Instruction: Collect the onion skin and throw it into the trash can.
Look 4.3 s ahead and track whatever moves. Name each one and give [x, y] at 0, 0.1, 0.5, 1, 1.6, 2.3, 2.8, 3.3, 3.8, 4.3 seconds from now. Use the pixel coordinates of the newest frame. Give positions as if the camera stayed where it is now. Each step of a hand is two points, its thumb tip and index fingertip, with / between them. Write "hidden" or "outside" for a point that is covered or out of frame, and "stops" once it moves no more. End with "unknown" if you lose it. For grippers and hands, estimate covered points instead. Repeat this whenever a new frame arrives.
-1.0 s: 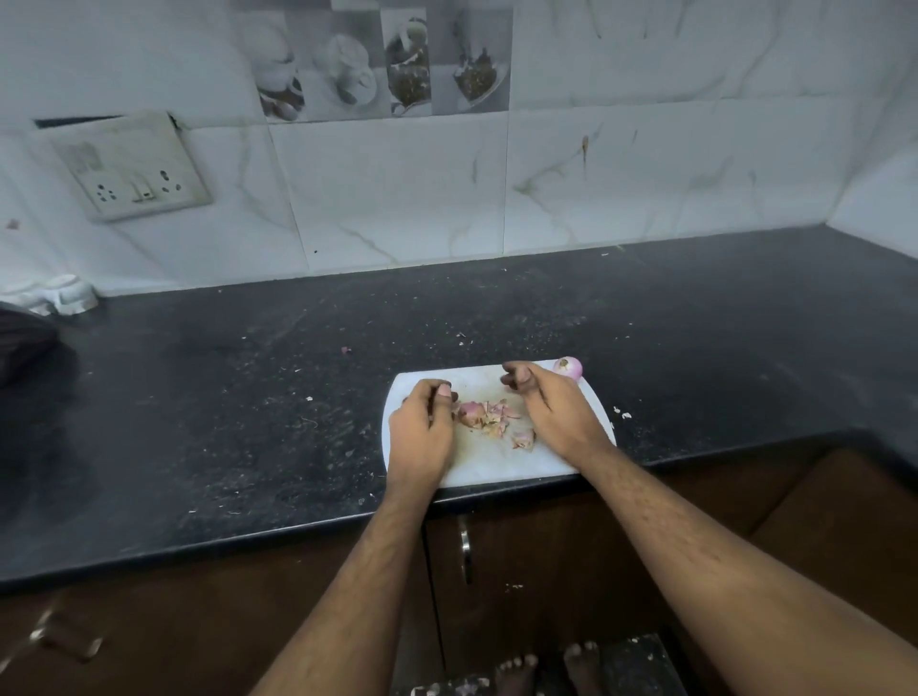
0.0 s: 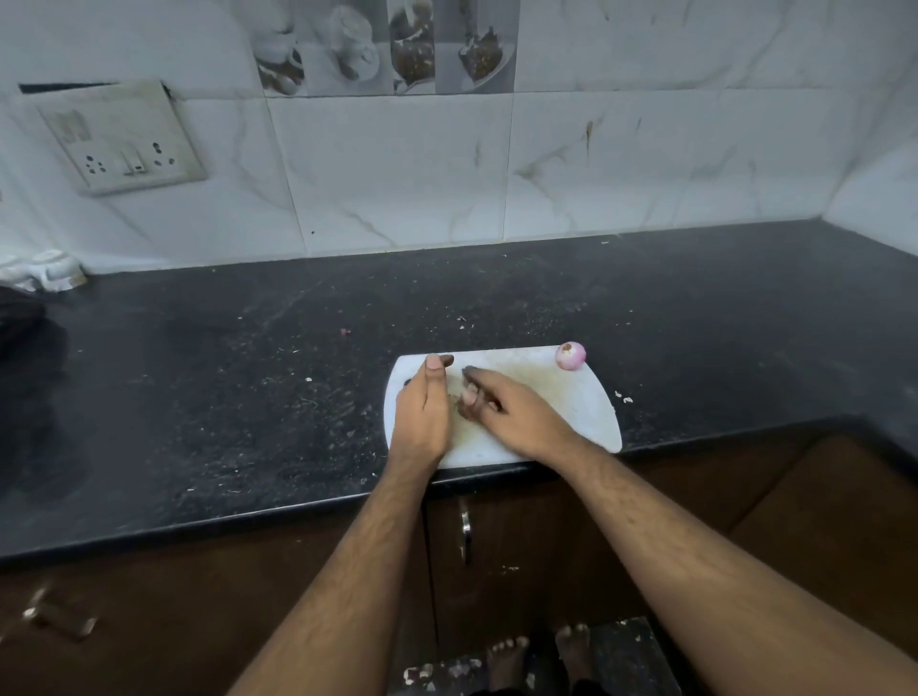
bunch of onion skins: hidden hidden hidden [543, 384] [537, 385] [540, 384] [561, 372] [556, 378] [556, 387] outside
left hand: [430, 354]/[453, 358] [428, 355]/[451, 359] [463, 365]/[480, 375] [483, 410]/[486, 404] [515, 409]/[493, 381] [532, 424]/[464, 376] [538, 416]/[535, 397] [468, 431]/[491, 418] [467, 426]/[470, 415] [299, 690]/[310, 671]
right hand: [462, 392]/[462, 373] [458, 415]/[443, 400] [491, 432]/[471, 427] [533, 379]/[530, 368] [529, 383]/[525, 372] [532, 380]/[528, 372] [549, 369]/[555, 357] [544, 374]/[549, 359] [554, 380]/[552, 372] [382, 652]/[376, 633]

